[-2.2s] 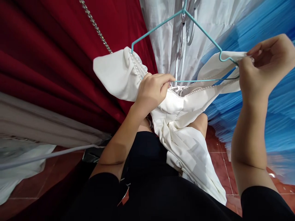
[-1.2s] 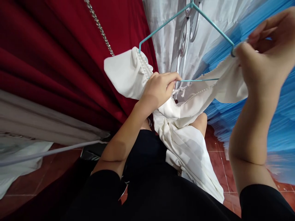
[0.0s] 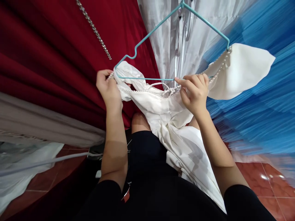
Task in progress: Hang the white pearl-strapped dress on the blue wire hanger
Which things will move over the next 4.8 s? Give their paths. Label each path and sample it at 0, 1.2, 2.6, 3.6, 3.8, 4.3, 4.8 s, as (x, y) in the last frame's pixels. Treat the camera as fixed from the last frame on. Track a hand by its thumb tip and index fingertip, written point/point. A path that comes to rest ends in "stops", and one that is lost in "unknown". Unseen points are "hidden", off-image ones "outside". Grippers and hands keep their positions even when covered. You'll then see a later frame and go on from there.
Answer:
white pearl-strapped dress: (171, 123) (177, 126) (170, 129) (172, 130) (173, 129) (172, 124) (172, 124)
blue wire hanger: (177, 80) (177, 77) (183, 78) stops
left hand: (140, 79)/(137, 76) (159, 86)/(168, 80) (115, 92)/(109, 89) (123, 41)/(127, 29) (137, 59)/(139, 43) (163, 80)/(174, 80) (165, 80)/(173, 81)
right hand: (185, 86)/(175, 80) (218, 61)/(227, 40) (192, 81)/(185, 75) (188, 83)/(179, 77) (191, 82)/(182, 78) (248, 81)/(258, 69) (249, 55)/(249, 52)

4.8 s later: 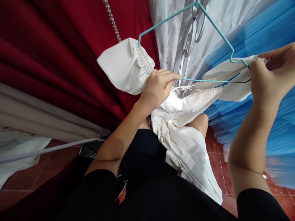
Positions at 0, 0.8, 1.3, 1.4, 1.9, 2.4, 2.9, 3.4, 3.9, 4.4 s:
white pearl-strapped dress: (175, 124) (175, 123) (178, 125) (177, 126) (179, 126) (176, 126) (181, 126) (177, 126) (178, 127) (180, 132)
blue wire hanger: (189, 80) (183, 77) (186, 78) (186, 78) (185, 77) (187, 78) (186, 76) (184, 75) (187, 77) (195, 76)
left hand: (172, 79)/(181, 81) (170, 79)/(179, 79) (174, 79)/(182, 79) (173, 80)/(181, 79) (177, 80)/(182, 79) (132, 41)/(132, 19) (153, 89)/(156, 89) (167, 80)/(174, 76) (161, 80)/(170, 76) (166, 81)/(176, 75)
right hand: (253, 63)/(253, 60) (244, 69)/(248, 64) (245, 59)/(246, 54) (238, 54)/(240, 52) (184, 82)/(182, 76) (185, 78)/(181, 78) (183, 76)/(181, 77) (218, 70)/(239, 45) (267, 64)/(261, 61) (192, 84)/(194, 73)

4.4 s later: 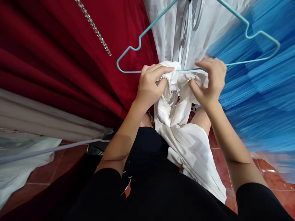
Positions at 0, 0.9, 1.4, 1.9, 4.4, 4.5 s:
white pearl-strapped dress: (180, 130) (174, 129) (175, 129) (175, 130) (179, 125) (179, 125)
blue wire hanger: (194, 69) (189, 72) (189, 74) (187, 75) stops
left hand: (163, 77)/(173, 70) (104, 56)/(98, 44) (101, 59)/(109, 38) (94, 36)/(109, 13) (170, 79)/(186, 79) (170, 78)/(186, 78)
right hand: (191, 78)/(192, 66) (194, 80)/(192, 76) (196, 81)/(194, 77) (197, 83)/(194, 79) unknown

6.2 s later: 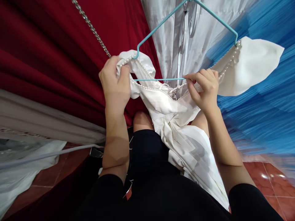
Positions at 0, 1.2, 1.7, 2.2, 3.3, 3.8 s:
white pearl-strapped dress: (173, 125) (177, 128) (179, 127) (180, 128) (172, 130) (176, 132)
left hand: (123, 67)/(124, 71) (157, 89)/(163, 83) (161, 80)/(168, 79) (161, 81)/(169, 79) (106, 84)/(100, 77) (141, 60)/(145, 32)

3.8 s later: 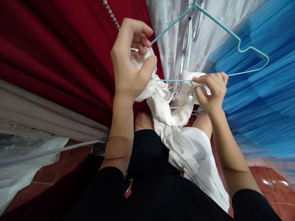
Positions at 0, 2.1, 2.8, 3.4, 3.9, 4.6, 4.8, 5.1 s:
white pearl-strapped dress: (177, 132) (177, 123) (175, 125) (175, 128) (178, 129) (180, 128) (182, 129) (180, 132)
blue wire hanger: (193, 80) (186, 71) (186, 78) (181, 79) (184, 80) (184, 79) (185, 79) (190, 79)
left hand: (146, 62)/(152, 37) (149, 63)/(145, 42) (134, 63)/(135, 50) (135, 86)/(138, 83) (168, 80)/(170, 79) (162, 82)/(167, 81) (164, 83)/(169, 81) (167, 83)/(170, 81)
right hand: (198, 85)/(193, 82) (241, 38)/(240, 21) (187, 80)/(181, 80) (183, 81)/(178, 79) (184, 83)/(180, 82) (273, 54)/(268, 31) (250, 83)/(248, 77) (195, 95)/(202, 79)

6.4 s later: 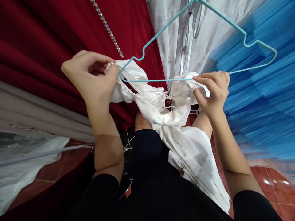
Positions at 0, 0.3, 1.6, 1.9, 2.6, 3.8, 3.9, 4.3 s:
white pearl-strapped dress: (174, 132) (175, 132) (180, 127) (175, 128) (176, 129) (175, 125) (177, 126) (181, 129)
blue wire hanger: (194, 79) (190, 80) (189, 79) (185, 79) (184, 80) (186, 81) (181, 82) (179, 79)
left hand: (113, 67)/(115, 57) (120, 56)/(123, 48) (170, 80)/(181, 82) (168, 80)/(179, 83) (171, 83)/(179, 84) (129, 73)/(130, 70) (138, 82)/(139, 77) (167, 83)/(170, 75)
right hand: (195, 87)/(192, 80) (194, 88)/(190, 81) (259, 45)/(266, 25) (253, 60)/(257, 49) (177, 86)/(175, 79) (183, 81)/(182, 83) (181, 82)/(179, 84) (180, 81)/(177, 80)

